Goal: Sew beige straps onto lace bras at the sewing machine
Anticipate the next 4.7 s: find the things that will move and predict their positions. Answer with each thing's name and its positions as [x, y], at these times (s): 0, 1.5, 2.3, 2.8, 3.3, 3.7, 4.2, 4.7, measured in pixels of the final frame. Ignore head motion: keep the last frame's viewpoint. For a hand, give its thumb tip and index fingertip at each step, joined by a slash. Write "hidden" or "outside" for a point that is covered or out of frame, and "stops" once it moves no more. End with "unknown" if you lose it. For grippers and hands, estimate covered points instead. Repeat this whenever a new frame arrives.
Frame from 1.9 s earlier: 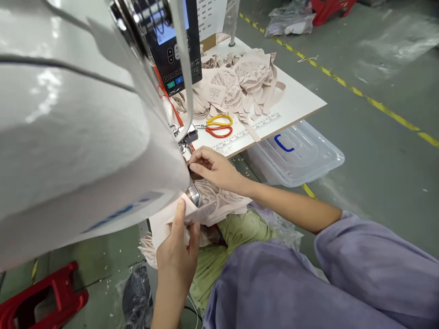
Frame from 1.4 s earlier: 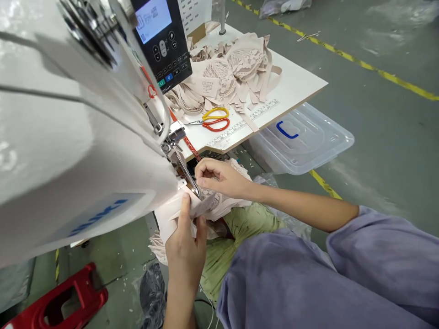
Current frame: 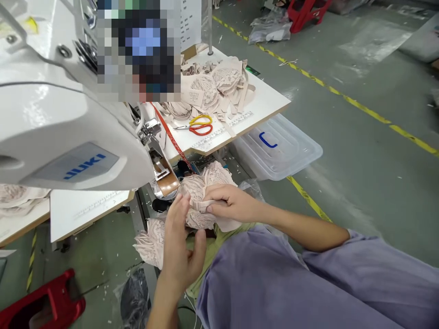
beige lace bra: [204, 195] [206, 191] [202, 186] stops
beige lace bra: [216, 84] [216, 84] [222, 73] [306, 226] [244, 244] [215, 238] [223, 222] [213, 213]
left hand: [198, 229]/[193, 204] [181, 223]/[178, 213] [180, 224]/[179, 217] [195, 208]/[239, 208] [189, 230]/[187, 218] [192, 245]/[195, 234] [207, 216]/[210, 223] [196, 200]/[198, 203]

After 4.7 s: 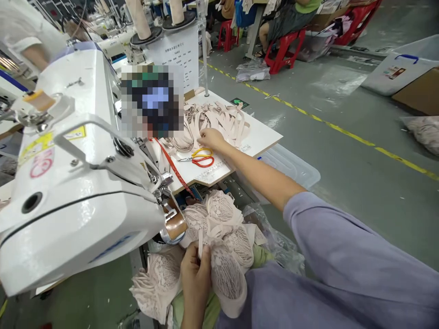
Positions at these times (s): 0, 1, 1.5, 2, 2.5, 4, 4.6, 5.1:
beige lace bra: [228, 263] [225, 292] [207, 254] [199, 249] [203, 266] [199, 255] [203, 249] [202, 246]
beige bra strap: [203, 137] [221, 230] [199, 207] [189, 216] [177, 229] hidden hidden hidden
left hand: [208, 245]/[210, 246] [208, 265]/[211, 273] [179, 245]/[182, 230] [175, 249]/[172, 230] [179, 250]/[183, 238] [172, 238]/[177, 225] [175, 242]/[180, 229] [173, 245]/[176, 234]
right hand: [198, 141]/[200, 142] [218, 270]/[211, 266] [192, 213]/[192, 214] [183, 211]/[188, 211] [170, 207]/[168, 209] [168, 205]/[170, 206] [169, 206]/[169, 205] [166, 203]/[165, 201]

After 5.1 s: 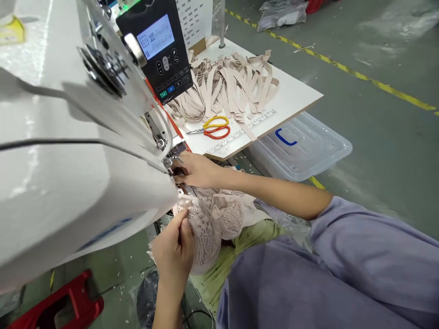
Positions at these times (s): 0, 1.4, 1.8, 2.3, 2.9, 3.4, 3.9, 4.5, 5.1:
beige lace bra: [215, 222] [218, 215] [217, 211] [212, 210] [210, 222] [211, 220] [245, 251] [289, 258] [234, 226]
beige bra strap: hidden hidden hidden hidden hidden hidden [191, 175] [232, 182] [288, 166]
left hand: [184, 221]/[186, 210] [208, 218]/[191, 201] [206, 216]/[191, 197] [189, 220]/[170, 206] [170, 218]/[166, 241] [174, 217]/[171, 238] [219, 237]/[227, 235] [260, 243]/[265, 242] [179, 239]/[177, 235]
right hand: [173, 178]/[172, 176] [178, 177]/[179, 175] [177, 174]/[175, 173] [177, 176]/[174, 172] [175, 176]/[174, 174] [178, 174]/[175, 171] [189, 180]/[196, 178] [236, 190]/[237, 185] [321, 120]/[328, 126]

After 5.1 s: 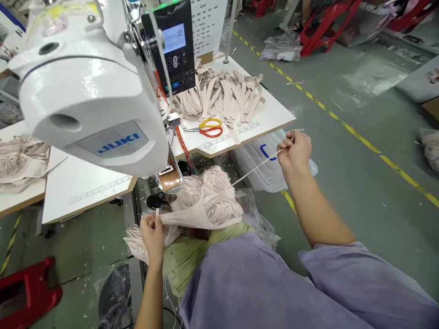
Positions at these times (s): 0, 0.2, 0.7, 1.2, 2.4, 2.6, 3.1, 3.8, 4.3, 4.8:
beige lace bra: [209, 211] [210, 212] [207, 222] [202, 227] [205, 195] [206, 196] [205, 217] [204, 215] [199, 197] [186, 199]
beige bra strap: [259, 165] [222, 185] [197, 212] [192, 212] [186, 216] [185, 213] [190, 202] [191, 203] [174, 179] [170, 182]
left hand: [159, 215]/[158, 214] [171, 209]/[173, 206] [191, 216]/[192, 218] [183, 220]/[188, 218] [181, 212]/[184, 215] [181, 211]/[184, 212] [183, 213]/[185, 212] [183, 208]/[184, 215] [166, 197]/[167, 190] [159, 197]/[166, 184]
right hand: [286, 132]/[290, 137] [224, 174]/[228, 172] [197, 214]/[194, 213] [196, 226]/[195, 226] [190, 219]/[186, 224] [188, 215]/[185, 219] [191, 202]/[190, 208] [191, 208]/[188, 212] [174, 181]/[184, 184] [172, 180]/[167, 178]

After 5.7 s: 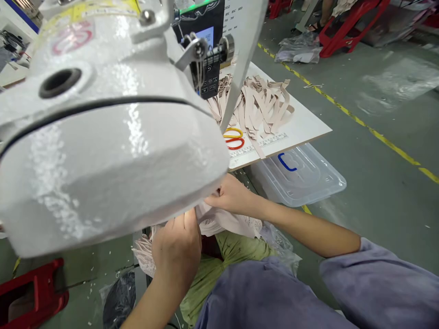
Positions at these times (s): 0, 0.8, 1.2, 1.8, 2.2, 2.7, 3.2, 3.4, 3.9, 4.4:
beige lace bra: [225, 221] [223, 220] [220, 221] [245, 276] [211, 284] [221, 268] [226, 266] [240, 256] [230, 263] [227, 271]
beige bra strap: hidden hidden hidden [205, 235] [167, 245] [172, 240] [195, 236] [199, 237] [195, 243] [195, 240]
red and yellow scissors: [233, 139] [233, 139] [233, 139] [233, 139] [233, 139] [233, 139] [233, 139] [233, 139] [248, 186] [225, 250]
left hand: [187, 218]/[191, 207] [186, 220]/[190, 211] [182, 222]/[186, 209] [197, 251]/[205, 251] [163, 266]/[169, 264] [187, 247]/[192, 250] [193, 241]/[199, 248] [199, 236]/[200, 248] [190, 237]/[196, 235] [196, 242]/[204, 244]
right hand: [203, 194]/[192, 190] [200, 193]/[186, 186] [199, 195]/[188, 187] [221, 275]/[230, 279] [166, 251]/[163, 247] [199, 256]/[196, 250] [202, 247]/[196, 246] [221, 185]/[212, 181] [247, 186]/[242, 177] [230, 251]/[221, 236]

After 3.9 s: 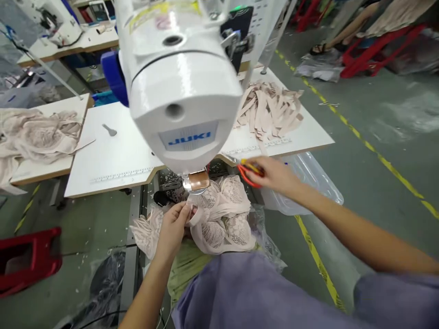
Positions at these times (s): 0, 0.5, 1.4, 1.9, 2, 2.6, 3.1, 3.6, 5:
beige lace bra: [221, 228] [217, 234] [211, 229] [230, 226] [230, 224] [239, 217] [226, 191] [224, 188] [210, 196]
beige bra strap: [193, 210] [194, 208] [188, 203] [192, 206] [188, 201] [221, 185] hidden hidden hidden
red and yellow scissors: [247, 170] [218, 216] [218, 219] [236, 139] [236, 129] [236, 129] [236, 129] [236, 129] hidden
left hand: [190, 204]/[195, 206] [195, 209]/[201, 212] [187, 203]/[190, 212] [186, 206]/[189, 200] [182, 203]/[182, 199] [211, 195]/[211, 214] [195, 187]/[196, 178] [194, 184]/[195, 178] [187, 187]/[191, 183]
right hand: [246, 173]/[243, 166] [222, 222]/[216, 211] [222, 224]/[217, 214] [237, 145]/[235, 140] [238, 143]/[235, 138] [220, 187]/[220, 192] [202, 159]/[203, 159] [200, 156]/[199, 156] [202, 163]/[198, 163]

